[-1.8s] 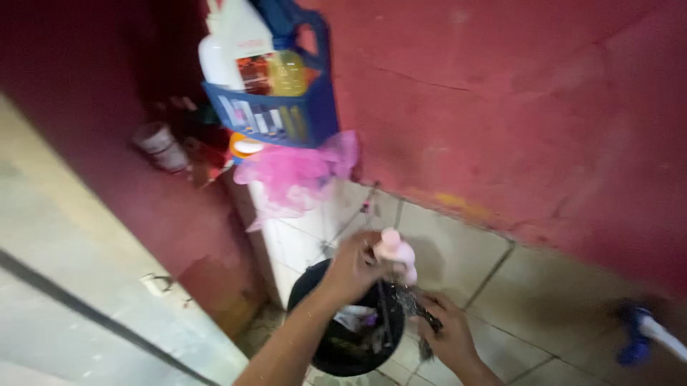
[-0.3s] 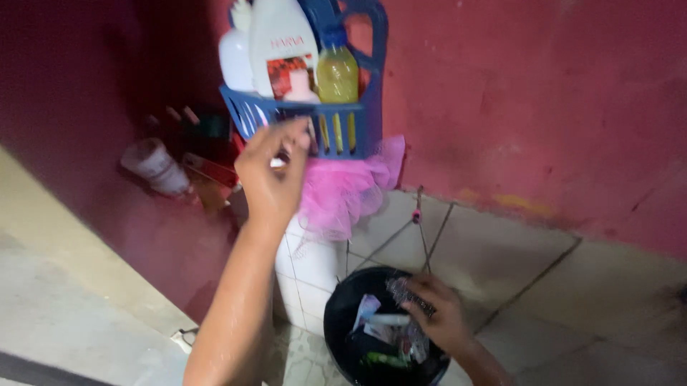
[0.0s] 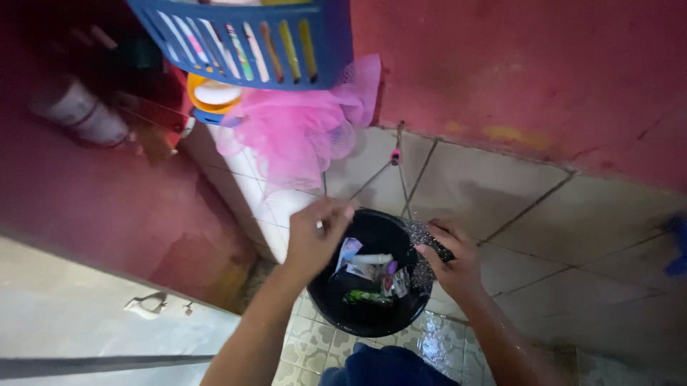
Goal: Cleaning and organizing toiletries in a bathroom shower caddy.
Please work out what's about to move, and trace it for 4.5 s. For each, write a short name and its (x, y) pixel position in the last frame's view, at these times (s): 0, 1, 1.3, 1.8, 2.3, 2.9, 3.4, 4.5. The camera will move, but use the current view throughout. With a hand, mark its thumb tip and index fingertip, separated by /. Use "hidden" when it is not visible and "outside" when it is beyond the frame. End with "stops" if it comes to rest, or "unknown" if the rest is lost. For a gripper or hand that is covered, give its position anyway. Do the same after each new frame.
steel wool scrubber: (428, 244) (565, 304) (563, 292) (607, 299) (614, 288) (615, 280) (619, 293) (638, 292)
small white bottle: (370, 259) (363, 245) (347, 270) (511, 297) (587, 303) (571, 311) (563, 307) (561, 314)
left hand: (347, 211)/(350, 203) (365, 258)/(360, 253) (358, 271)/(348, 267) (529, 305)/(517, 284) (610, 320)/(609, 291) (591, 288)/(591, 295) (591, 306)/(577, 297) (583, 283)/(595, 293)
right hand: (419, 247)/(427, 229) (565, 294)/(581, 286) (582, 275)/(572, 273) (631, 285)/(612, 270) (613, 285)/(598, 282) (607, 276)/(602, 271) (620, 289)/(615, 278) (629, 284)/(650, 274)

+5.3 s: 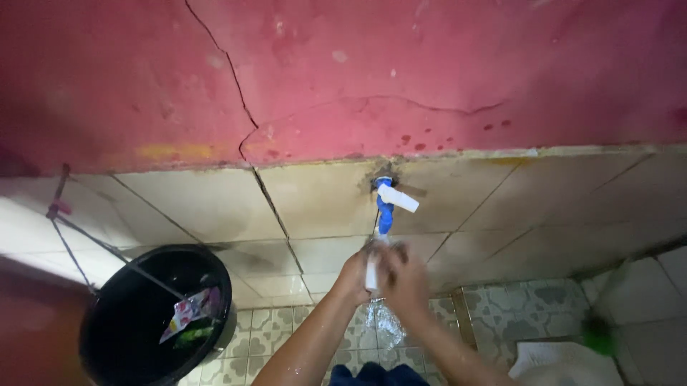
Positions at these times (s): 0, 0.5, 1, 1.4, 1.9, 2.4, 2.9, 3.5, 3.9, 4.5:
steel wool scrubber: (391, 262) (396, 252) (393, 255) (400, 248) (381, 265) (405, 258) (396, 252) (410, 254) (392, 243) (394, 256)
small white bottle: (372, 268) (379, 267) (376, 270) (378, 265) (374, 263) (374, 257) (376, 275) (365, 251) (373, 259) (374, 263)
left hand: (368, 240)/(381, 247) (365, 242)/(389, 248) (357, 237)/(387, 254) (355, 239)/(387, 247) (352, 243)/(376, 255) (361, 234)/(383, 242) (378, 257)/(385, 250) (369, 234)/(375, 235) (367, 237)/(388, 246) (358, 240)/(377, 264)
right hand: (380, 266)/(378, 245) (386, 258)/(387, 241) (388, 265)/(386, 246) (387, 248)/(393, 232) (383, 277)/(371, 254) (392, 257)/(395, 238) (382, 254)/(387, 244) (401, 250)/(407, 237) (378, 256)/(383, 242) (385, 259)/(389, 243)

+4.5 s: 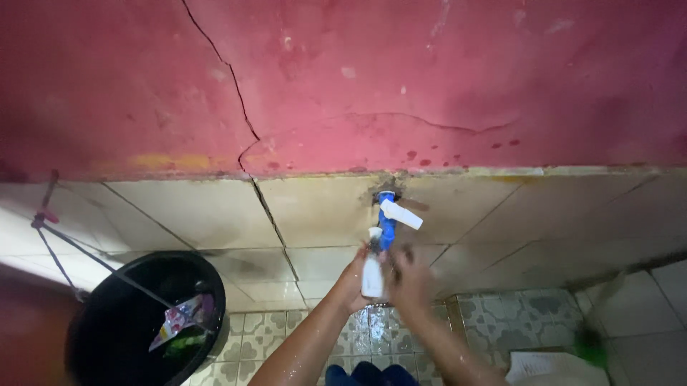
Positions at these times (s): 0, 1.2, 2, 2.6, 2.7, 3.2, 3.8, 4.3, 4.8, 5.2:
steel wool scrubber: (393, 261) (382, 263) (397, 240) (423, 244) (428, 252) (400, 252) (404, 258) (392, 253) (338, 260) (182, 266)
small white bottle: (372, 267) (358, 247) (378, 272) (371, 268) (374, 271) (374, 274) (366, 257) (367, 258) (314, 259) (115, 235)
left hand: (356, 245)/(376, 268) (363, 238)/(374, 246) (373, 249)/(385, 260) (368, 255)/(381, 254) (376, 255)/(384, 255) (371, 252)/(383, 257) (373, 267)/(369, 250) (376, 267)/(370, 246) (314, 264)/(305, 245) (103, 251)/(80, 219)
right hand: (383, 263)/(388, 247) (378, 267)/(382, 254) (381, 244)/(389, 237) (421, 244)/(423, 237) (427, 241)/(429, 229) (395, 253)/(399, 241) (396, 253)/(399, 239) (387, 253)/(394, 240) (331, 263)/(333, 245) (178, 270)/(172, 247)

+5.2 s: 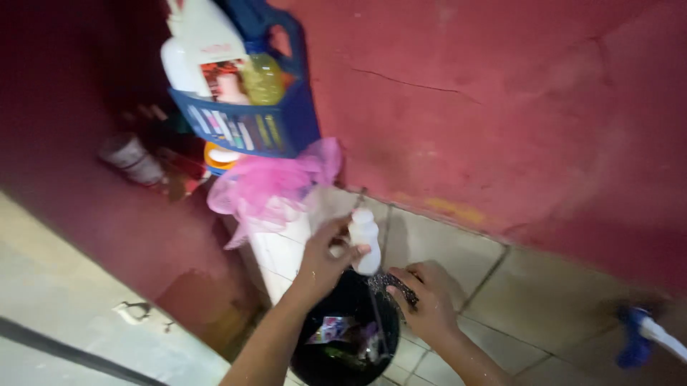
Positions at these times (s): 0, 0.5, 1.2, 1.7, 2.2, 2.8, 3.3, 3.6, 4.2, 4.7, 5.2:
steel wool scrubber: (394, 287) (332, 266) (340, 265) (337, 267) (341, 271) (343, 274) (398, 290) (403, 311) (519, 375) (524, 372) (584, 385)
small white bottle: (365, 242) (202, 51) (180, 53) (229, 60) (243, 83) (252, 118) (252, 118) (252, 118) hidden hidden hidden
pink bottle with purple cap: hidden hidden hidden hidden hidden (341, 329) (341, 329) (341, 329) (349, 315) (371, 330) outside
left hand: (367, 251)/(355, 223) (206, 61)/(180, 21) (183, 55)/(160, 23) (227, 64)/(209, 30) (252, 92)/(222, 32) (224, 66)/(217, 39) (317, 285)/(319, 281) (339, 335)/(342, 329) (347, 321)/(354, 301) (365, 317)/(372, 308) (513, 365)/(524, 361)
right hand: (390, 288)/(392, 269) (332, 269)/(332, 250) (338, 267)/(342, 249) (335, 269)/(341, 253) (340, 273)/(345, 256) (341, 276)/(348, 260) (397, 290)/(406, 281) (403, 307)/(412, 298) (519, 368)/(527, 362) (557, 360)/(535, 352) outside/(575, 382)

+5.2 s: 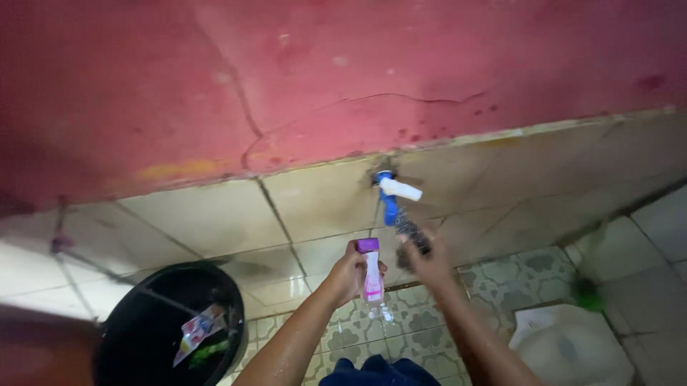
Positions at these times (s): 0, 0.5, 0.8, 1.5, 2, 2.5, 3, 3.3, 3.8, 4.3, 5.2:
steel wool scrubber: (410, 238) (382, 246) (408, 252) (402, 231) (387, 252) (407, 247) (383, 246) (380, 252) (408, 229) (377, 255) (385, 244)
pink bottle with purple cap: (370, 270) (388, 261) (386, 279) (388, 260) (382, 251) (385, 265) (385, 260) (389, 252) (384, 254) (370, 251) (380, 267)
left hand: (364, 254)/(372, 244) (381, 260)/(388, 266) (380, 260)/(384, 252) (371, 245)/(389, 247) (371, 259)/(384, 262) (375, 252)/(387, 253) (366, 256)/(388, 264) (372, 256)/(387, 269) (375, 253)/(384, 248) (367, 252)/(375, 260) (376, 248)/(391, 250)
right hand: (405, 247)/(406, 238) (392, 244)/(393, 231) (396, 252)/(397, 238) (387, 239)/(392, 227) (383, 260)/(380, 241) (397, 235)/(396, 223) (384, 259)/(385, 238) (382, 263)/(382, 246) (405, 219)/(408, 210) (386, 275)/(377, 244) (381, 250)/(385, 239)

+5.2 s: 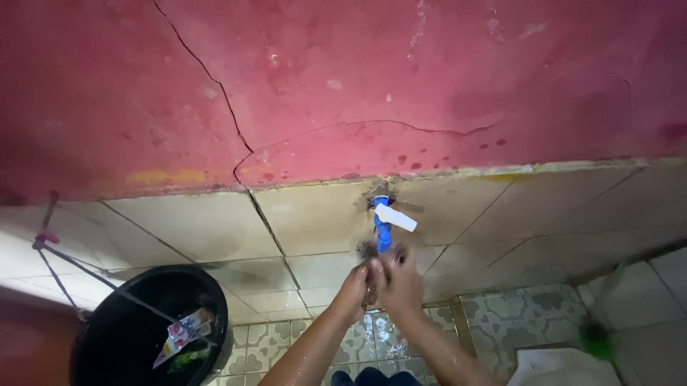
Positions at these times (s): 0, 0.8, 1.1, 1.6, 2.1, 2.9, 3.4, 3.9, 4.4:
steel wool scrubber: (379, 258) (418, 251) (388, 268) (401, 263) (377, 268) (403, 248) (406, 259) (389, 278) (407, 274)
pink bottle with purple cap: (371, 282) (377, 268) (373, 251) (376, 262) (374, 256) (383, 267) (375, 265) (370, 247) (374, 262)
left hand: (370, 260)/(385, 264) (366, 248)/(384, 257) (367, 243)/(376, 239) (361, 242)/(379, 245) (363, 242)/(380, 257) (385, 276)/(381, 255) (381, 275)/(382, 253) (378, 258)/(380, 248) (364, 257)/(364, 254)
right hand: (374, 265)/(380, 253) (414, 247)/(423, 225) (386, 269)/(395, 242) (392, 258)/(399, 240) (382, 282)/(380, 259) (401, 245)/(407, 237) (402, 257)/(407, 241) (375, 289)/(397, 260) (402, 271)/(402, 253)

